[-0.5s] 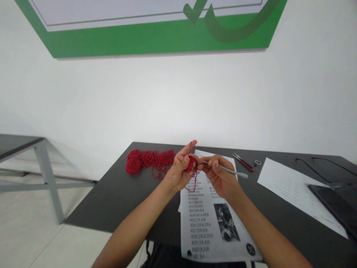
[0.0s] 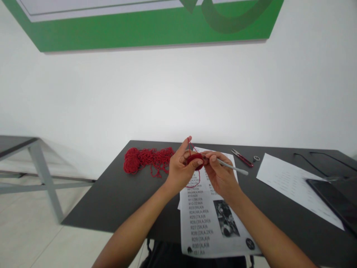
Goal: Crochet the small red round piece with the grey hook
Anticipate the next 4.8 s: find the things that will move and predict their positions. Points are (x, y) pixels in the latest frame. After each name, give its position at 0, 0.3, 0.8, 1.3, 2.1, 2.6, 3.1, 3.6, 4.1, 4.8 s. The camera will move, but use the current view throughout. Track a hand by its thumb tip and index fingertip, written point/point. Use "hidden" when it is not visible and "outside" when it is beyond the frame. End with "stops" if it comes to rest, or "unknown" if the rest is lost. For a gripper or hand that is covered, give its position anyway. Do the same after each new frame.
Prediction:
small red round crochet piece: (195, 161) (196, 161) (197, 162) (197, 161) (198, 160) (191, 155) (190, 154) (197, 159) (196, 163) (192, 161)
grey crochet hook: (226, 165) (229, 160) (234, 158) (233, 170) (216, 185) (220, 175) (216, 177) (226, 165) (226, 174) (228, 171)
left hand: (204, 160)/(191, 135) (205, 160)/(193, 137) (205, 160)/(193, 137) (204, 161)/(193, 137) (203, 159)/(195, 141) (196, 152)/(187, 135) (194, 150)/(186, 137) (200, 159)/(197, 145) (198, 154)/(197, 144) (191, 154)/(193, 141)
right hand: (211, 157)/(208, 156) (211, 155)/(208, 154) (213, 154)/(210, 157) (208, 161)/(205, 160) (203, 168)/(199, 160) (200, 163)/(198, 161) (200, 162)/(197, 153) (205, 157)/(199, 158) (203, 163)/(198, 162) (208, 164)/(204, 165)

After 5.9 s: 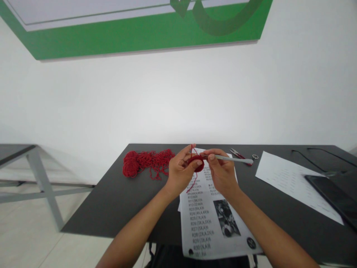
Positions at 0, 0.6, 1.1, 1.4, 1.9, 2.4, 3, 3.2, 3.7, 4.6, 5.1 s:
grey crochet hook: (228, 159) (225, 166) (219, 172) (221, 169) (224, 164) (233, 156) (237, 160) (236, 169) (236, 163) (219, 183) (219, 179)
left hand: (202, 161)/(195, 145) (202, 159)/(195, 144) (199, 156)/(199, 145) (200, 158)/(198, 145) (197, 159)/(195, 145) (201, 163)/(196, 143) (201, 162)/(196, 143) (200, 162)/(196, 144) (200, 161)/(194, 144) (195, 158)/(197, 146) (195, 157)/(195, 145)
right hand: (208, 155)/(206, 154) (203, 159)/(202, 159) (200, 160)/(199, 160) (202, 158)/(202, 158) (202, 161)/(206, 156) (213, 155)/(209, 156) (210, 157)/(207, 160) (207, 163)/(204, 162) (210, 158)/(205, 160) (200, 168)/(194, 166) (202, 165)/(196, 166)

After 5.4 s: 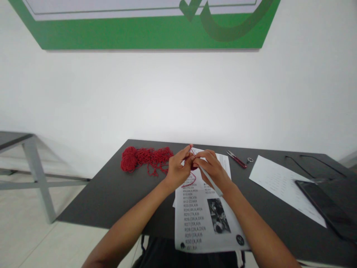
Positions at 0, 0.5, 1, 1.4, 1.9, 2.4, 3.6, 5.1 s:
small red round crochet piece: (194, 164) (194, 160) (187, 154) (186, 152) (186, 152) (190, 157) (191, 162) (197, 163)
grey crochet hook: (209, 178) (218, 177) (214, 174) (206, 178) (207, 178) (218, 161) (219, 171) (223, 163)
left hand: (194, 156)/(194, 146) (188, 151)/(196, 148) (193, 155)/(189, 139) (187, 150)/(188, 139) (187, 150)/(188, 140) (192, 154)/(192, 144) (194, 159)/(194, 146) (200, 161)/(198, 148)
right hand: (198, 164)/(192, 165) (200, 161)/(195, 160) (195, 161)/(196, 162) (193, 164)/(191, 165) (193, 163)/(190, 162) (206, 154)/(202, 161) (202, 164)/(198, 163) (204, 156)/(203, 154)

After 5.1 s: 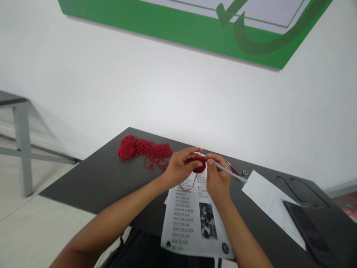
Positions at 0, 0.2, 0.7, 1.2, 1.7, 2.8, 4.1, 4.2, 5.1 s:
small red round crochet piece: (199, 165) (199, 165) (198, 165) (198, 165) (198, 164) (200, 160) (191, 155) (191, 155) (196, 162)
grey crochet hook: (225, 170) (228, 169) (235, 168) (236, 172) (234, 178) (208, 190) (213, 181) (212, 183) (216, 181)
left hand: (203, 164)/(202, 151) (204, 164)/(202, 151) (203, 164)/(201, 151) (202, 163)/(201, 151) (200, 163)/(202, 151) (203, 161)/(203, 154) (192, 150)/(192, 137) (192, 149)/(192, 138) (200, 161)/(199, 146)
right hand: (207, 160)/(206, 158) (209, 160)/(208, 159) (215, 160)/(211, 162) (214, 163)/(211, 164) (210, 165)/(206, 165) (198, 168)/(197, 162) (199, 163)/(197, 157) (197, 164)/(195, 156) (201, 162)/(196, 159)

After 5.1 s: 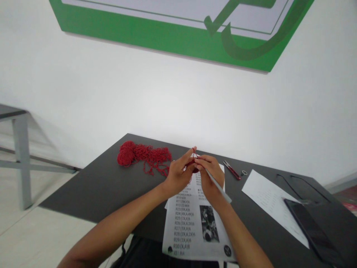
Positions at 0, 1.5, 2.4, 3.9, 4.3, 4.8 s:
small red round crochet piece: (194, 165) (187, 162) (194, 166) (195, 165) (189, 159) (189, 157)
grey crochet hook: (215, 182) (220, 177) (229, 168) (223, 181) (209, 183) (212, 186)
left hand: (198, 163)/(197, 149) (186, 155)/(194, 147) (201, 165)/(197, 148) (197, 159)/(199, 151) (190, 154)/(190, 143) (190, 154)/(192, 145)
right hand: (199, 165)/(194, 162) (208, 167)/(203, 170) (212, 161)/(208, 163) (203, 166)/(198, 165) (195, 166)/(193, 167) (198, 168)/(194, 160)

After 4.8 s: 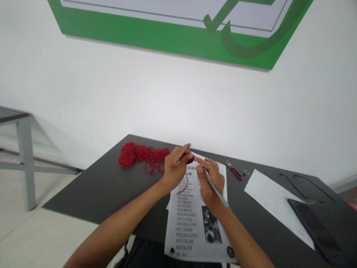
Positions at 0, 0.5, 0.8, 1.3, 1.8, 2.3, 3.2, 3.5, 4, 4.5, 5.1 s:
small red round crochet piece: (190, 158) (193, 163) (195, 165) (193, 166) (190, 163) (190, 165) (197, 167) (193, 163) (187, 157) (187, 155) (191, 160)
grey crochet hook: (214, 186) (220, 166) (218, 179) (218, 181) (222, 180) (220, 172) (219, 167) (223, 164) (215, 162) (196, 184) hidden
left hand: (191, 154)/(192, 145) (194, 160)/(197, 151) (196, 162)/(199, 153) (197, 161)/(198, 151) (190, 157)/(193, 150) (191, 158)/(195, 155) (201, 167)/(197, 160) (196, 160)/(197, 156) (189, 155)/(192, 155) (189, 149)/(187, 147) (193, 154)/(192, 152)
right hand: (199, 168)/(195, 161) (209, 158)/(204, 164) (200, 163)/(195, 162) (200, 168)/(199, 169) (204, 170)/(203, 171) (213, 162)/(209, 168) (208, 159)/(205, 160) (210, 156)/(208, 158) (204, 158)/(201, 160) (204, 178)/(194, 177) (195, 175)/(192, 175)

